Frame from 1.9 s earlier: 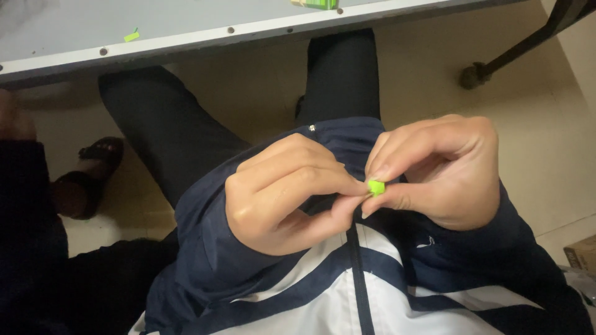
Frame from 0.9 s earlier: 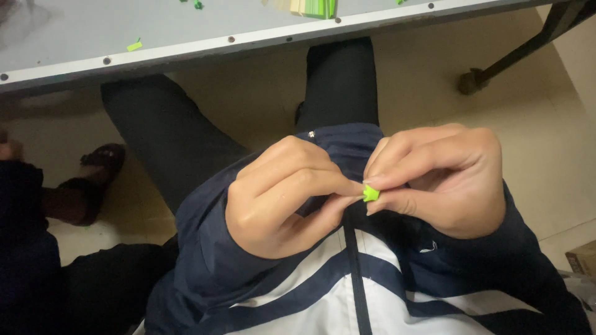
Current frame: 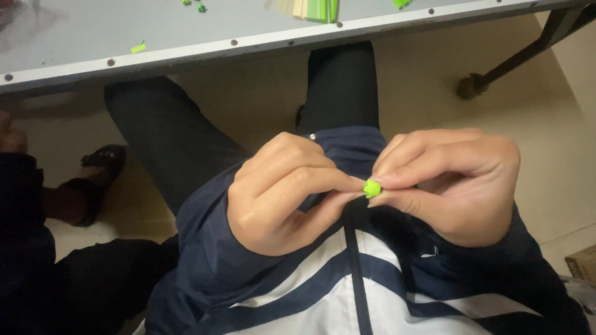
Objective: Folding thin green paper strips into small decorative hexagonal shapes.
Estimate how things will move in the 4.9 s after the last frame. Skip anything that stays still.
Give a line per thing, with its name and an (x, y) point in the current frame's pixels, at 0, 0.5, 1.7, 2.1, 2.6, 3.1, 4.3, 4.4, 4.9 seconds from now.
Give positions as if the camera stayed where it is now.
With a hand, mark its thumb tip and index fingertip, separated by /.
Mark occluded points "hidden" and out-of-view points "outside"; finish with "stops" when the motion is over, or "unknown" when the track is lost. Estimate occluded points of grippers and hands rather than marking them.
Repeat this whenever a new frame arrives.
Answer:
small lime-green folded paper star: (372, 189) (368, 194) (366, 188) (375, 192) (380, 184) (383, 196) (380, 171) (379, 171) (385, 173)
left hand: (358, 184)/(358, 184) (357, 187)/(356, 187) (365, 185)/(355, 176) (357, 179)/(349, 179) (356, 188)/(358, 181) (368, 197)/(353, 179) (368, 178)/(351, 166) (368, 178)/(351, 166) (367, 182)/(356, 169)
right hand: (371, 201)/(382, 186) (366, 204)/(378, 185) (371, 184)/(375, 176) (367, 187)/(364, 183) (361, 187)/(365, 173) (371, 187)/(369, 179) (370, 168)/(366, 165) stops

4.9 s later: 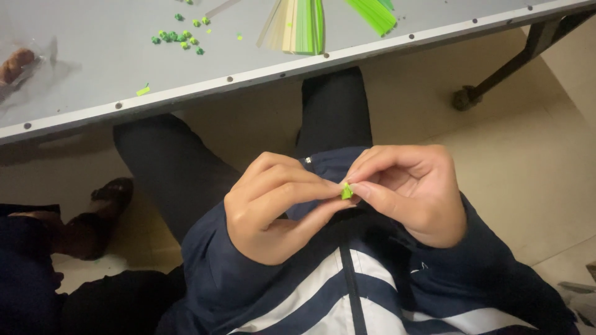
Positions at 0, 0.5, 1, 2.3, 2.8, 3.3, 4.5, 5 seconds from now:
small lime-green folded paper star: (346, 192) (304, 153) (200, 19) (181, 25) stops
thin lime-green paper strip: hidden hidden hidden hidden outside outside outside (362, 11)
left hand: (352, 199)/(339, 189) (306, 157)/(299, 157) (203, 22)/(195, 10) (325, 30)/outside (326, 32)/(328, 4) (325, 26)/(325, 9) outside (324, 36)/(309, 27)
right hand: (355, 185)/(349, 187) (359, 186)/(346, 177) (353, 112)/(354, 102) outside outside outside (363, 4)/(366, 12) (365, 13)/(358, 25)

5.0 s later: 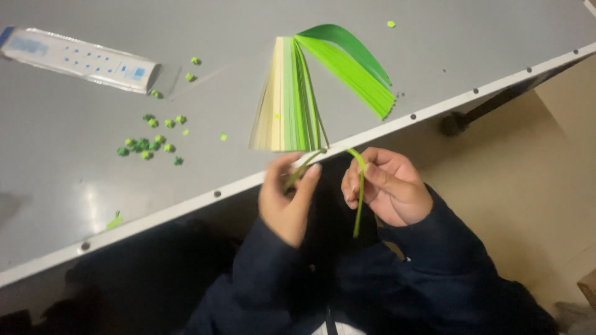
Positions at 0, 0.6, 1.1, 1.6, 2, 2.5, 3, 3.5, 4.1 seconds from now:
thin lime-green paper strip: (359, 160) (335, 306) outside (274, 325) (322, 301) (356, 326) (364, 334) outside outside
left hand: (317, 172)/(300, 155) (338, 331)/(347, 310) outside outside/(313, 332) outside/(320, 320) outside outside outside outside
right hand: (364, 166)/(356, 173) (353, 332)/(341, 325) outside (360, 308)/(349, 332) outside outside outside/(342, 321) outside outside

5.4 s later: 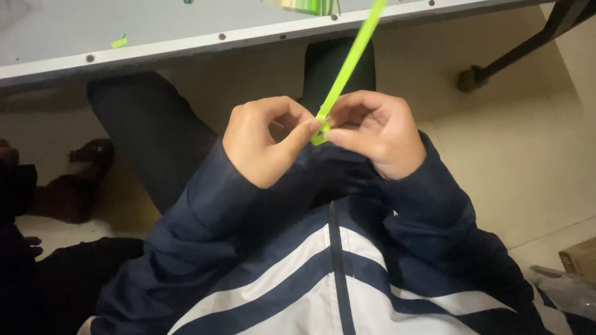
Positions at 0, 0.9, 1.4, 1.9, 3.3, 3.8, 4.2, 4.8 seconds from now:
thin lime-green paper strip: (341, 82) (309, 83) (339, 89) (349, 95) (347, 94) (360, 90) (362, 82) (332, 103)
left hand: (317, 118)/(314, 125) (311, 110)/(314, 126) (320, 115)/(320, 128) (327, 120)/(324, 124) (330, 126)/(323, 115) (331, 127)/(324, 118) (328, 130)/(318, 127) (327, 129)/(317, 128)
right hand: (325, 137)/(331, 112) (323, 130)/(322, 127) (332, 131)/(331, 129) (330, 135)/(329, 132) (339, 112)/(329, 111) (325, 115)/(332, 121) (332, 105)/(339, 116) (317, 123)/(320, 125)

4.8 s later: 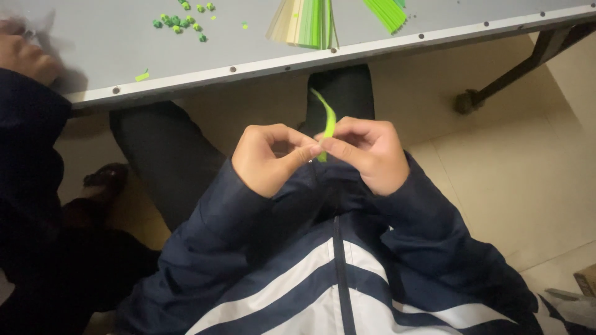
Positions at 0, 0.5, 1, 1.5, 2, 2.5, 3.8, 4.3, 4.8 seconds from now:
thin lime-green paper strip: (330, 124) (337, 121) (328, 123) (330, 126) (329, 125) (325, 128) (317, 131) (320, 134) (333, 136)
left hand: (326, 147)/(317, 146) (329, 148)/(322, 148) (328, 148)/(319, 147) (329, 147)/(320, 148) (331, 149)/(323, 146) (328, 156)/(322, 154) (322, 140)/(318, 139) (325, 148)/(320, 144) (333, 165)/(331, 160)
right hand: (317, 142)/(319, 143) (325, 130)/(334, 143) (321, 137)/(326, 148) (321, 137)/(326, 148) (321, 134)/(324, 145) (320, 136)/(324, 148) (329, 154)/(328, 148) (327, 153)/(329, 146) (325, 148)/(331, 156)

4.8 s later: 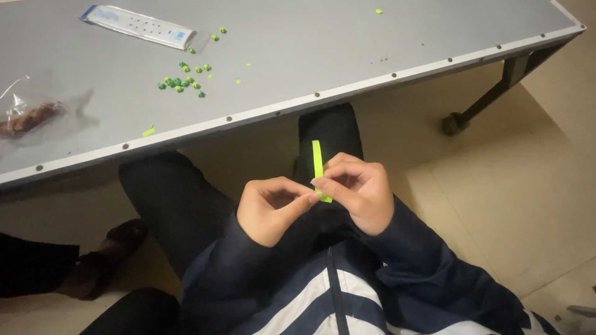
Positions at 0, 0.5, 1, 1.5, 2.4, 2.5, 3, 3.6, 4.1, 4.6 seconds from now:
thin lime-green paper strip: (319, 169) (318, 164) (316, 165) (306, 171) (300, 169) (300, 171) (293, 169) (297, 165) (286, 161) (288, 166)
left hand: (321, 196)/(319, 192) (317, 189)/(317, 186) (314, 192)/(314, 190) (308, 186)/(305, 185) (307, 182)/(307, 179) (307, 182)/(306, 180) (306, 186)/(299, 180) (314, 187)/(306, 179) (312, 184)/(307, 176) (314, 182)/(309, 182)

